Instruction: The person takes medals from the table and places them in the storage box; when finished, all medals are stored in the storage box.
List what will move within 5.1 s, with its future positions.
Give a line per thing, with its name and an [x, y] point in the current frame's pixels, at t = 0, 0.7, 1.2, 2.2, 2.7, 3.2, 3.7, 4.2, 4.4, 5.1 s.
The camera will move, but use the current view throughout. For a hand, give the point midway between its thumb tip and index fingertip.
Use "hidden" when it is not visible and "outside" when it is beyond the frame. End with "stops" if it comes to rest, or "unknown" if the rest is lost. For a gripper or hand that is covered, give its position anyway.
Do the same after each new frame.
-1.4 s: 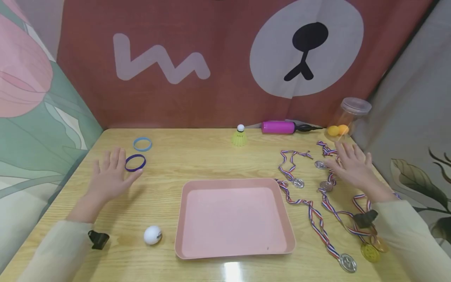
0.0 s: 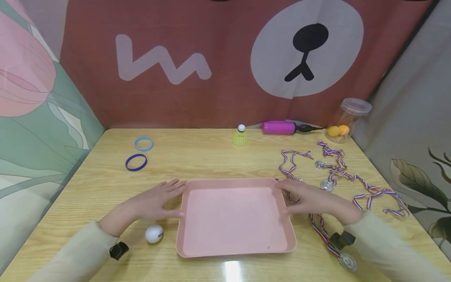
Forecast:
pink plastic tray: [235, 216] [229, 200] [223, 186] [220, 179] stops
silver medal with striped ribbon: [298, 183] [298, 183] [298, 183] [298, 183] [298, 183] [298, 183] [298, 183] [299, 180] [300, 176] [315, 149]
left hand: [187, 199] [187, 186] [183, 173] unknown
right hand: [281, 199] [272, 183] [265, 169] [262, 163] [269, 162] [295, 175] [298, 183] [302, 181] [304, 176] [318, 144]

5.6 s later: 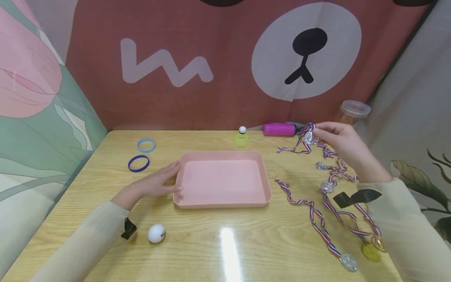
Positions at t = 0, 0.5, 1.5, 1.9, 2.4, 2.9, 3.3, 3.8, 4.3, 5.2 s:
silver medal with striped ribbon: [310, 138] [277, 145] [205, 166] [195, 180] [190, 200] [184, 200] stops
right hand: [315, 130] [280, 138] [205, 158] [196, 175] [192, 197] [190, 196] [194, 193] [238, 179] [299, 169] [331, 186]

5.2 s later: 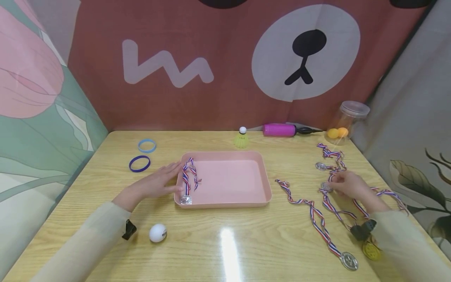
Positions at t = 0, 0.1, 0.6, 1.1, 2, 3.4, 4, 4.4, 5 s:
silver medal with striped ribbon: [326, 187] [326, 187] [329, 185] [331, 181] [350, 154] [257, 154] [221, 157] [211, 155] [206, 180]
right hand: [331, 185] [330, 187] [331, 189] [335, 179] [354, 151] [260, 148] [223, 152] [212, 150] [207, 176]

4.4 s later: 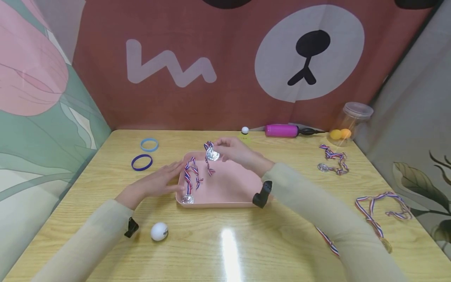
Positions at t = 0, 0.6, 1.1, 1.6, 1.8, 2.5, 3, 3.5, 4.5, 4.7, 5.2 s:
silver medal with striped ribbon: [213, 154] [208, 179] [203, 197] stops
right hand: [214, 149] [209, 175] [208, 194] [206, 198] [206, 198] [205, 198] [207, 196] [235, 169] [328, 160] [328, 164] [325, 169]

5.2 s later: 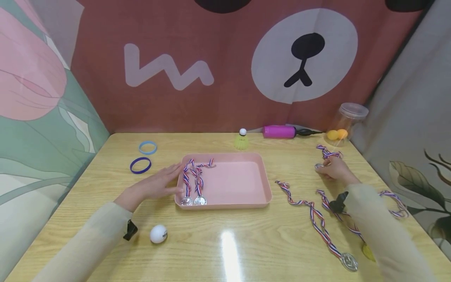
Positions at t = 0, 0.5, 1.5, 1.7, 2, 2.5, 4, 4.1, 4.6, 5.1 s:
silver medal with striped ribbon: [319, 167] [318, 168] [329, 156] [330, 146] [321, 136] [296, 120] [212, 160] [213, 165] [220, 194] [218, 198]
right hand: [322, 169] [321, 171] [334, 151] [335, 141] [325, 129] [298, 112] [212, 154] [213, 160] [219, 187] [218, 190]

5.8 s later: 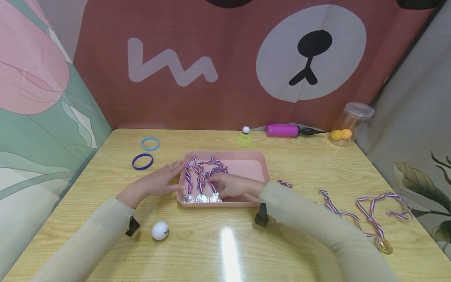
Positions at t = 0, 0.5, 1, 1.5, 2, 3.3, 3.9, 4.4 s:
silver medal with striped ribbon: [351, 263] [351, 263] [351, 263] [351, 263] [351, 263] [331, 224] [333, 191] [338, 160]
right hand: [216, 189] [217, 183] [250, 164] [304, 182] [333, 226] [326, 207] [328, 173] [336, 141]

